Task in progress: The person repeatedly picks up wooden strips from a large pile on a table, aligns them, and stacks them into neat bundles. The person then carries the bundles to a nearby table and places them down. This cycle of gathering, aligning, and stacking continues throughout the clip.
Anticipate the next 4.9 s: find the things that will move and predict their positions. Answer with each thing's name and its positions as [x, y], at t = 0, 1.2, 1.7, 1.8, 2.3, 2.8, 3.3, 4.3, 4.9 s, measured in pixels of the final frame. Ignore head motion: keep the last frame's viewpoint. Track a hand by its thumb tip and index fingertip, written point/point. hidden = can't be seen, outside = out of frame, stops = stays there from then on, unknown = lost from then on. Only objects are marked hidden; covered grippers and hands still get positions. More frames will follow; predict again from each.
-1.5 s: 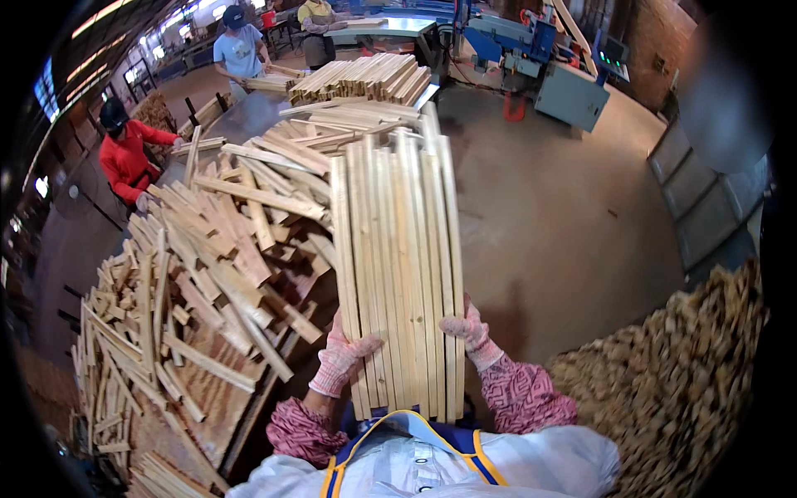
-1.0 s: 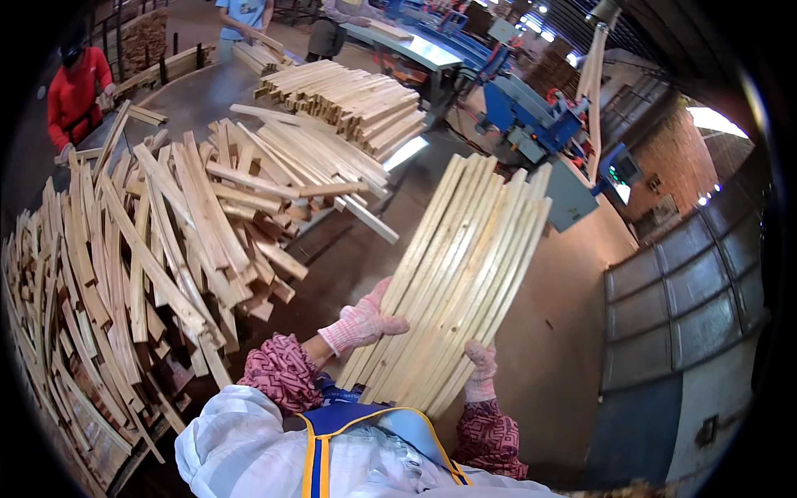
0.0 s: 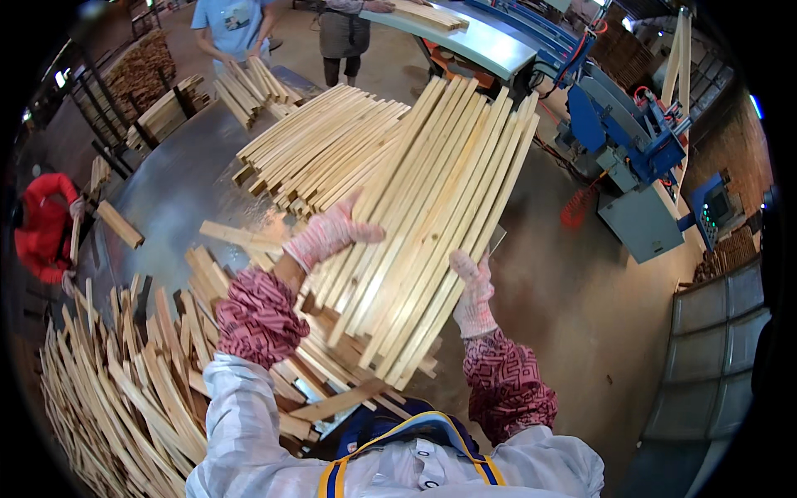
bundle of wooden strips: [426, 227] [422, 195] [400, 186] [401, 185] [395, 182] [395, 182] [395, 182] hidden hidden
left hand: [378, 236]/[366, 188] [428, 217]/[414, 175] [344, 154]/[336, 125] [345, 165]/[338, 145] [377, 239]/[365, 206] [420, 447]/[402, 429] outside outside outside
right hand: [464, 256]/[475, 235] [444, 200]/[430, 221] [409, 211]/[432, 205] [404, 213]/[430, 204] [421, 292]/[433, 276] [442, 428]/[435, 414] [428, 491]/[418, 485] outside outside

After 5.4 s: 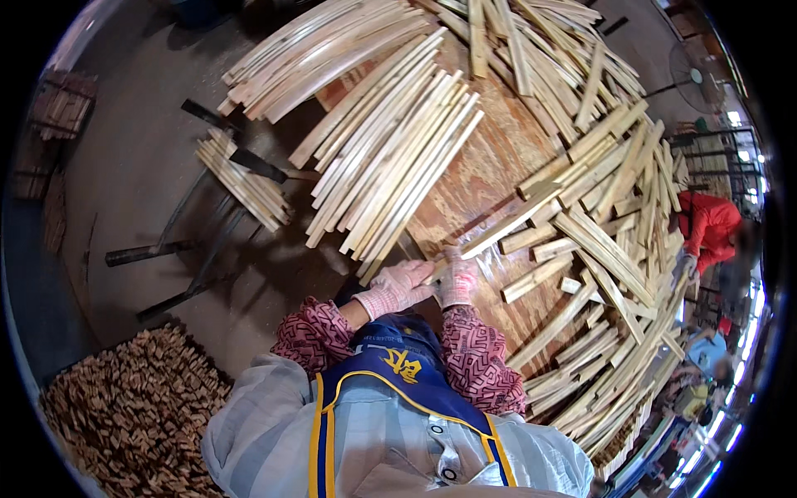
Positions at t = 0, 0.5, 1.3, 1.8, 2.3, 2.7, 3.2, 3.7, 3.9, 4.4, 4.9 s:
flat tan wooden strip: [492, 234] [468, 230] [417, 191] [464, 194] [464, 199] [451, 196] [414, 169] [402, 175] stops
knotted wooden strip: hidden hidden hidden [563, 164] [563, 164] [576, 172] [568, 186] [522, 216] [498, 214] [474, 210] [466, 212]
pale wooden strip: hidden hidden hidden hidden hidden [603, 182] [603, 182] [601, 186] [569, 205] [534, 244] [518, 237]
wide wooden strip: hidden hidden hidden hidden hidden hidden hidden hidden [550, 208] [521, 245] [512, 238]
left hand: [422, 280]/[429, 262] [305, 162]/[299, 162] [356, 118]/[337, 100] [428, 192]/[455, 227] [433, 204]/[456, 235] [434, 239]/[431, 230] [422, 218]/[421, 187] [474, 254]/[476, 244] [450, 251]/[453, 246] [439, 243]/[444, 246] [428, 231]/[436, 240]
right hand: [444, 249]/[446, 257] [452, 236]/[449, 246] [392, 200]/[398, 202] [499, 205]/[508, 202] [531, 177]/[558, 175] [527, 212]/[554, 204] [524, 224]/[528, 233] [540, 206]/[559, 215] [527, 222]/[534, 225] [469, 278]/[505, 275] [461, 304]/[493, 288]

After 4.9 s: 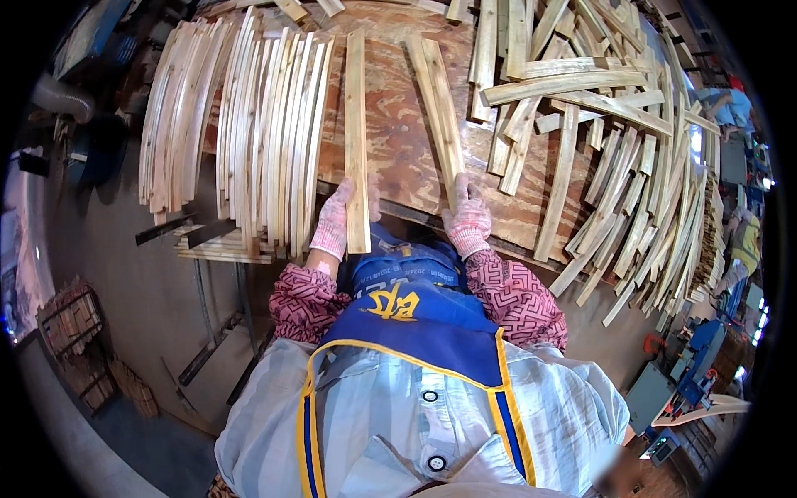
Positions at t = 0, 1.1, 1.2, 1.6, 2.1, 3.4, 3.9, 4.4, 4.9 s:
knotted wooden strip: [357, 139] [373, 151] [366, 150] [251, 125] [253, 129] hidden hidden hidden hidden
pale wooden strip: [431, 118] [383, 142] [376, 143] [261, 124] [264, 131] hidden hidden hidden hidden
wide wooden strip: [446, 118] [426, 127] [419, 117] [428, 139] [433, 134] [447, 63] [414, 41] [472, 66] [469, 61]
pale wooden strip: hidden hidden hidden hidden [481, 61] [486, 30] [469, 74] [682, 213] hidden
left hand: [348, 179]/[371, 177] [394, 200]/[392, 187] [392, 202]/[388, 194] [269, 190]/[255, 179] [388, 155]/[381, 129] [439, 132]/[439, 132] [402, 140]/[401, 139] [450, 160]/[446, 135] [444, 133]/[435, 112]
right hand: [446, 211]/[466, 175] [398, 200]/[401, 176] [414, 191]/[424, 167] [438, 184]/[433, 181] [432, 172]/[418, 168] [472, 86]/[475, 78] [454, 95]/[473, 82] [663, 228]/[672, 238] [540, 65]/[559, 59]

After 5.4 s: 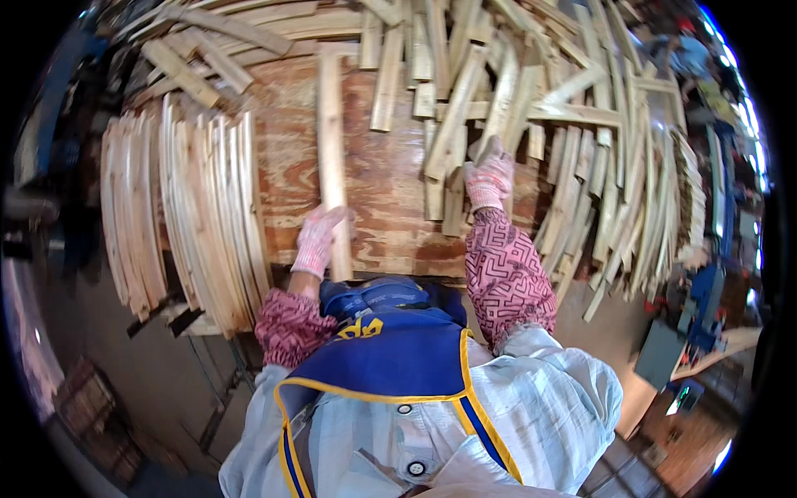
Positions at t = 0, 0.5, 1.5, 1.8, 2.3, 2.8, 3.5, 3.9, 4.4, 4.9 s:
wide wooden strip: [333, 156] [294, 179] [298, 169] [300, 160] stops
pale wooden strip: [498, 106] [427, 174] [307, 170] [308, 161] stops
yellowish wooden strip: [521, 112] [521, 112] [403, 176] [421, 140] [648, 182] hidden hidden hidden hidden hidden
thin wooden strip: [389, 77] [389, 77] [389, 77] [389, 77] [389, 77] [382, 49] [323, 150] [318, 167] stops
pale wooden strip: hidden hidden hidden hidden [433, 15] [426, 10] [400, 129] [364, 143] [326, 153] [327, 167]
pair of wooden strips: hidden hidden hidden hidden hidden hidden [427, 41] [419, 23] [419, 79] [405, 153]
left hand: [338, 214]/[339, 211] [399, 217]/[394, 200] [335, 243]/[308, 217] [363, 225]/[360, 209] [375, 167]/[365, 154] [377, 132]/[361, 113] [341, 247]/[314, 212] [348, 250]/[335, 222] [349, 217]/[331, 192] [390, 194]/[374, 179]
right hand: [472, 166]/[495, 139] [414, 230]/[416, 223] [387, 249]/[380, 230] [422, 224]/[420, 201] [629, 206]/[637, 211] [411, 80]/[442, 63] [389, 206]/[392, 195] [408, 104]/[422, 88] [413, 121]/[415, 105] [377, 229]/[389, 223]

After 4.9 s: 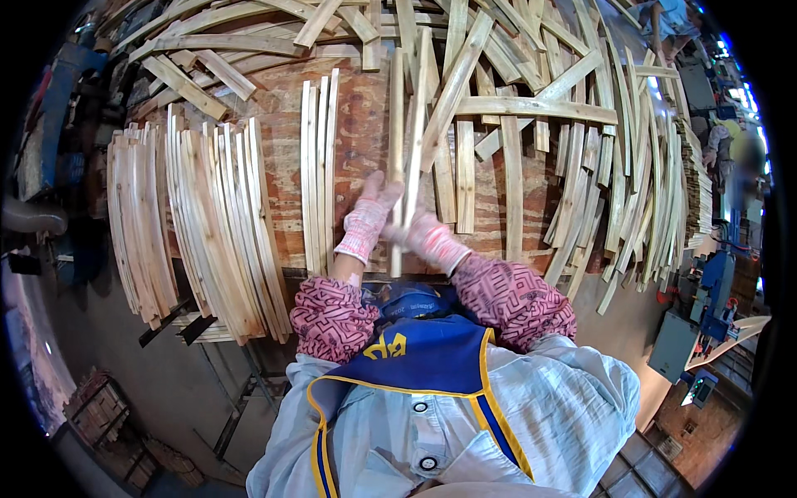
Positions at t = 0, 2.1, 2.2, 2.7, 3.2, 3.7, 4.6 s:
pair of wooden strips: [408, 149] [329, 185] [329, 185] [329, 185] [343, 212] [344, 224] [344, 224]
flat wooden strip: hidden [290, 189] [268, 200] [276, 200] [276, 200] hidden hidden
long wooden strip: hidden [383, 39] [366, 61] [357, 188] [350, 218] [335, 219] [335, 219]
small bunch of wooden strips: hidden [309, 193] [309, 193] [309, 193] [324, 220] [297, 247] [270, 229]
left hand: [396, 191]/[379, 177] [304, 269]/[287, 264] [288, 273]/[265, 261] [301, 247]/[283, 230] [334, 289]/[315, 266] [303, 307]/[304, 291] [306, 328]/[274, 301]
right hand: [386, 228]/[397, 221] [409, 36]/[403, 24] [398, 72]/[401, 61] [359, 205]/[373, 203] [362, 229]/[362, 215] [311, 240]/[334, 206] [294, 251]/[295, 233]

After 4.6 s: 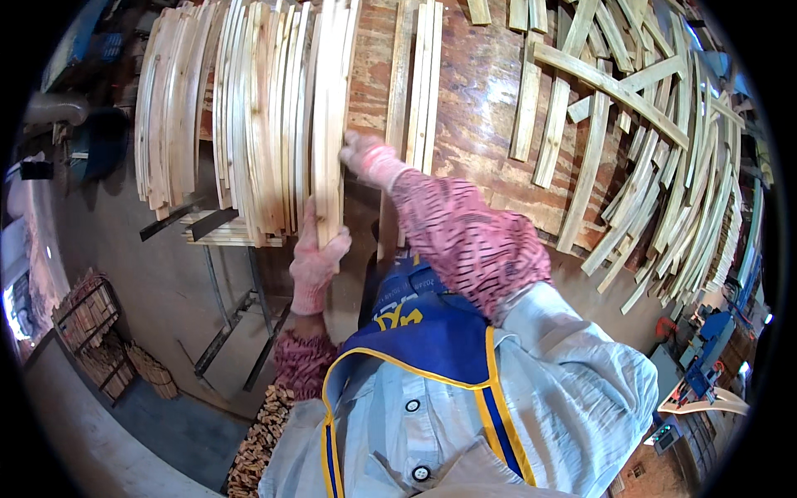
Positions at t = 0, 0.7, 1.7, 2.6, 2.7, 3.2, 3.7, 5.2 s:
pair of wooden strips: [418, 100] [432, 132] [416, 115] [442, 111] [431, 114] [424, 120] [413, 86] [335, 81]
long wooden strip: [432, 100] [442, 135] [430, 102] [446, 109] [434, 113] [428, 122] [410, 87] hidden
small bunch of wooden strips: [331, 118] [384, 132] [376, 123] [400, 118] [398, 117] [397, 122] [384, 94] [379, 114]
left hand: [347, 236]/[314, 200] [401, 215]/[369, 163] [385, 210]/[366, 175] [400, 144]/[391, 125] [382, 141]/[392, 133] [401, 147]/[374, 127] [425, 186]/[378, 131] [353, 198]/[335, 171]
right hand: [351, 150]/[355, 133] [422, 152]/[447, 129] [428, 154]/[447, 125] [440, 160]/[462, 152] [427, 158]/[446, 150] [425, 162]/[446, 152] [415, 156]/[418, 134] [369, 157]/[395, 127]

